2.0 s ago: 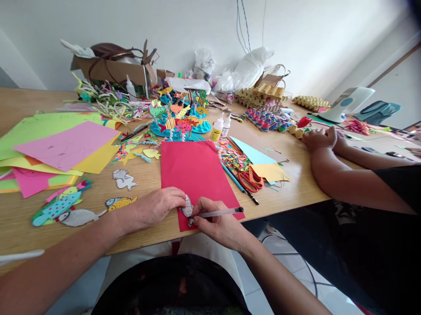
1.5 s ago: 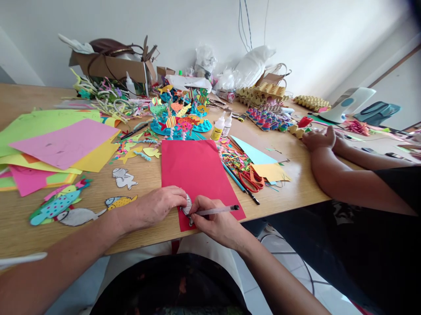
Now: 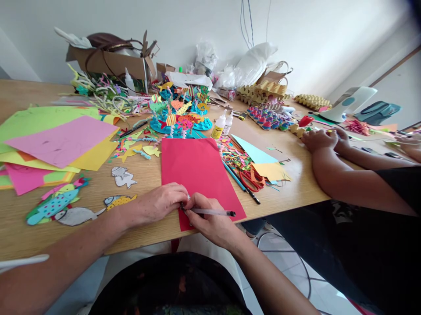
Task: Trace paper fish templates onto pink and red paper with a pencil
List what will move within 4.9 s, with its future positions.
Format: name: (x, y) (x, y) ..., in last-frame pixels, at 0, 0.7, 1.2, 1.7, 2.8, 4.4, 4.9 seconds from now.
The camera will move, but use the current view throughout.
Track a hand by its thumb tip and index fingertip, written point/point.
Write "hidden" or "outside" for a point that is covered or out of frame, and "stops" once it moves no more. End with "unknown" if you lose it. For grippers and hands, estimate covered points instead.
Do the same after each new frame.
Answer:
grey pencil with black end: (209, 212) (210, 211) (210, 213) (209, 210) (236, 228) (247, 222) (247, 220)
striped white paper fish template: hidden hidden hidden hidden (189, 210) (102, 196) (102, 196)
left hand: (186, 202)/(186, 212) (185, 202)/(185, 211) (185, 202)/(185, 212) (185, 202)/(187, 211) (183, 206)/(191, 202) (74, 217)/(87, 210) (76, 214)/(80, 212)
right hand: (190, 211)/(189, 214) (188, 212)/(187, 214) (189, 213)/(188, 215) (190, 210)/(189, 213) (216, 206)/(209, 207) (220, 202)/(216, 202) (221, 201)/(216, 202)

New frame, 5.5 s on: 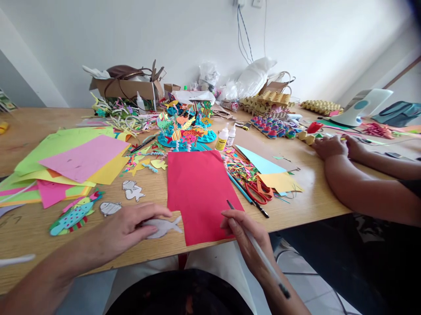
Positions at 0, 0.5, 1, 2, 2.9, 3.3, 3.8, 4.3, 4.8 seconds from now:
grey pencil with black end: (257, 248) (240, 249) (246, 260) (225, 259) (226, 260) (226, 260) (228, 256) (233, 248) (233, 250)
plain white paper fish template: (160, 227) (205, 222) (214, 216) stops
left hand: (155, 226)/(169, 221) (205, 218)/(208, 208) (203, 207)/(210, 202) (183, 203)/(194, 210) (188, 209)/(207, 215) stops
right hand: (227, 218)/(218, 216) (218, 226)/(212, 218) (229, 233)/(220, 226) (218, 231)/(209, 233) (217, 233)/(209, 234) (217, 232)/(208, 233) (216, 232)/(209, 232) (217, 232)/(211, 225) (218, 229)/(210, 226)

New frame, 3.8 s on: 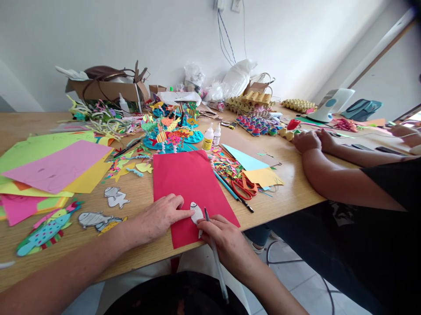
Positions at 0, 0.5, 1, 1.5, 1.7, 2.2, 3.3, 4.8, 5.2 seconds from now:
grey pencil with black end: (216, 254) (221, 246) (220, 248) (219, 248) (216, 239) (217, 240) (218, 241) (215, 234) (216, 232)
left hand: (177, 213)/(193, 216) (175, 213)/(193, 215) (175, 213)/(193, 214) (178, 214)/(192, 216) (177, 214)/(193, 215) (204, 309)/outside (180, 211)/(196, 217) (164, 209)/(185, 217) (167, 222)/(190, 227)
right hand: (203, 232)/(197, 232) (205, 232)/(198, 225) (205, 229)/(197, 226) (203, 230)/(196, 226) (202, 225)/(196, 223) (201, 223)/(196, 223) (202, 228)/(197, 221) (199, 223)/(195, 220) (199, 219)/(196, 219)

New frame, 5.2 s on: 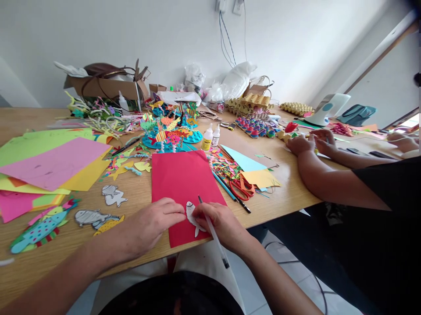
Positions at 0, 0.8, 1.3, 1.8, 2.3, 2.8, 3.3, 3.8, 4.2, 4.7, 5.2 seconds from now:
grey pencil with black end: (213, 232) (235, 211) (216, 212) (211, 209) (210, 209) (209, 209) (211, 209) (225, 221) (219, 224) (218, 220) (211, 202)
left hand: (165, 221)/(188, 227) (178, 210)/(193, 221) (178, 208)/(192, 218) (178, 205)/(190, 215) (176, 206)/(190, 213) (177, 206)/(189, 212) (176, 205)/(192, 207) (176, 205)/(192, 207) (179, 214)/(193, 221) (188, 227)/(195, 221) (184, 232)/(196, 220)
right hand: (197, 219)/(194, 219) (207, 206)/(202, 208) (196, 219)/(194, 218) (194, 218)/(192, 217) (194, 217)/(192, 216) (193, 215)/(191, 214) (194, 212)/(192, 211) (202, 210)/(202, 211) (200, 210)/(199, 212) (199, 209)/(198, 211) (194, 210)/(192, 210)

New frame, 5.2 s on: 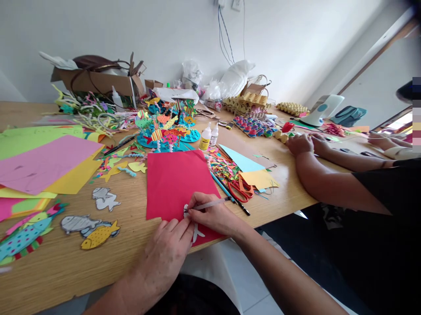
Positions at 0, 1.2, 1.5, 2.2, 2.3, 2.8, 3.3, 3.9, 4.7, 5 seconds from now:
right hand: (192, 213)/(190, 214) (190, 209)/(190, 209) (191, 207)/(191, 208) (191, 204)/(191, 205) (192, 204)/(191, 205) (192, 204)/(192, 205) stops

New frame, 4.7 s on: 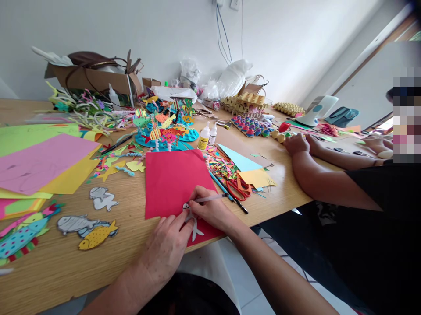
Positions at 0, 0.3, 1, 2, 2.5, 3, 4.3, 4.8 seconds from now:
grey pencil with black end: (207, 199) (210, 201) (217, 208) (229, 211) (227, 215) (226, 216) (221, 210) (221, 214)
right hand: (191, 203)/(191, 204) (193, 205)/(193, 206) (199, 211)/(200, 213) (206, 208)/(206, 213) (201, 207)/(202, 212) (200, 208)/(200, 208) (203, 215)/(202, 217) (202, 216)/(202, 221)

